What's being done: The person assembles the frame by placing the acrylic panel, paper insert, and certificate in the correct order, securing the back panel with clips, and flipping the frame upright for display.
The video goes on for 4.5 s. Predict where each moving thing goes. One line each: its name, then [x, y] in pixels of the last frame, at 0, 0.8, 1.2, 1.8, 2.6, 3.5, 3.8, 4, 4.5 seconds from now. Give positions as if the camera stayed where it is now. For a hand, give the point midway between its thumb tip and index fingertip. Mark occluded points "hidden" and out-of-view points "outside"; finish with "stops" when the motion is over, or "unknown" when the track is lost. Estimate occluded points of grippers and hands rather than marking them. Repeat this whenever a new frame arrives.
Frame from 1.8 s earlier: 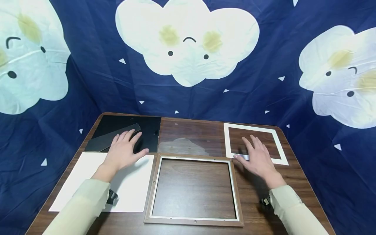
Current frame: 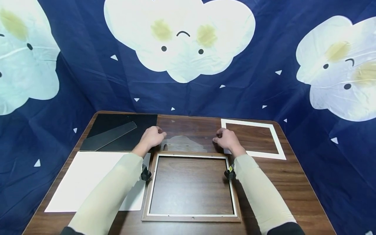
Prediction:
left hand: [158, 132] [157, 131] [156, 130] [152, 128] [153, 130] [154, 128] [154, 126] [153, 126] [153, 130]
right hand: [211, 137] [211, 137] [210, 135] [211, 134] [211, 133] [214, 131] [216, 130] [217, 129] [221, 134]

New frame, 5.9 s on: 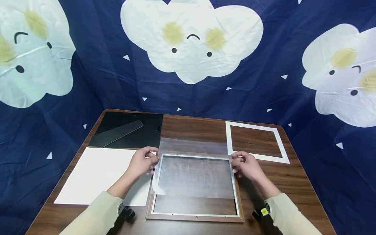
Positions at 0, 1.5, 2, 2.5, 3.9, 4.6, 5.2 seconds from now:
clear acrylic panel: [194, 167] [197, 183] [197, 181] [197, 183] [198, 178] [201, 184] [201, 184]
left hand: [153, 155] [154, 169] [154, 166] [154, 171] [155, 161] [190, 145] [207, 134]
right hand: [227, 160] [229, 172] [230, 168] [230, 171] [230, 165] [246, 153] [259, 145]

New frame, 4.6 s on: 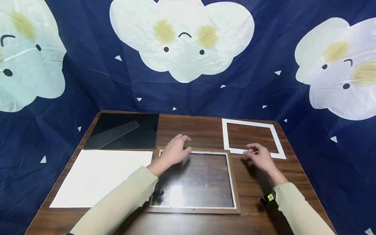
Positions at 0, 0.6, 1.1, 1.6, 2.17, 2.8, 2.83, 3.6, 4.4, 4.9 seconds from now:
left hand: [186, 144] [202, 132] [208, 135] [218, 138] [221, 140] [222, 139] [222, 139] [224, 140] [223, 139] [220, 139]
right hand: [242, 150] [255, 142] [265, 144] [273, 148] [276, 149] [277, 148] [277, 148] [280, 147] stops

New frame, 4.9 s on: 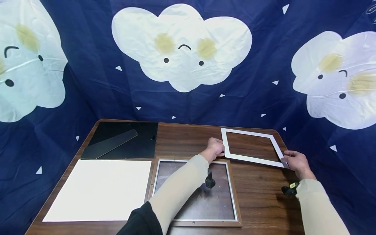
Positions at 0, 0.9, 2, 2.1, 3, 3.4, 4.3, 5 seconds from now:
white paper mat border: [253, 148] [252, 145] [225, 144] [223, 145] [202, 158] [198, 164] [193, 181] [193, 188]
left hand: [219, 147] [216, 145] [187, 143] [184, 143] [160, 155] [154, 161] [150, 175] [150, 179]
right hand: [282, 157] [280, 154] [255, 151] [253, 151] [234, 162] [231, 166] [225, 176] [226, 181]

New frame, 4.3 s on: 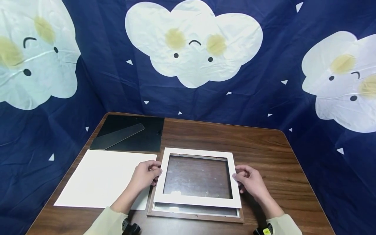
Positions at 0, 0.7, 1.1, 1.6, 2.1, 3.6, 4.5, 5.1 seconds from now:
clear acrylic panel: [197, 184] [197, 184] [197, 184] [198, 181] [200, 173] [202, 166] stops
brown wooden picture frame: [196, 186] [196, 186] [196, 186] [197, 183] [200, 175] [202, 168] stops
white paper mat border: [198, 176] [198, 183] [197, 183] [197, 182] [200, 174] [202, 167] stops
left hand: [156, 168] [156, 172] [155, 172] [155, 168] [159, 161] [149, 151] [123, 152] [108, 151]
right hand: [230, 173] [231, 178] [230, 178] [231, 174] [232, 168] [216, 152] [177, 152] [159, 156]

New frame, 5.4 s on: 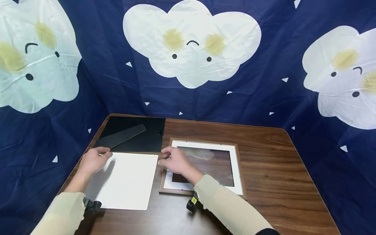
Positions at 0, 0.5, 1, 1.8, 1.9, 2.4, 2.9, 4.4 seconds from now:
left hand: [103, 152] [93, 155] [86, 158] [76, 164] [75, 163] [67, 168] [67, 168] [74, 160]
right hand: [155, 158] [146, 161] [142, 164] [140, 164] [139, 165] [140, 163] [140, 162] [144, 159]

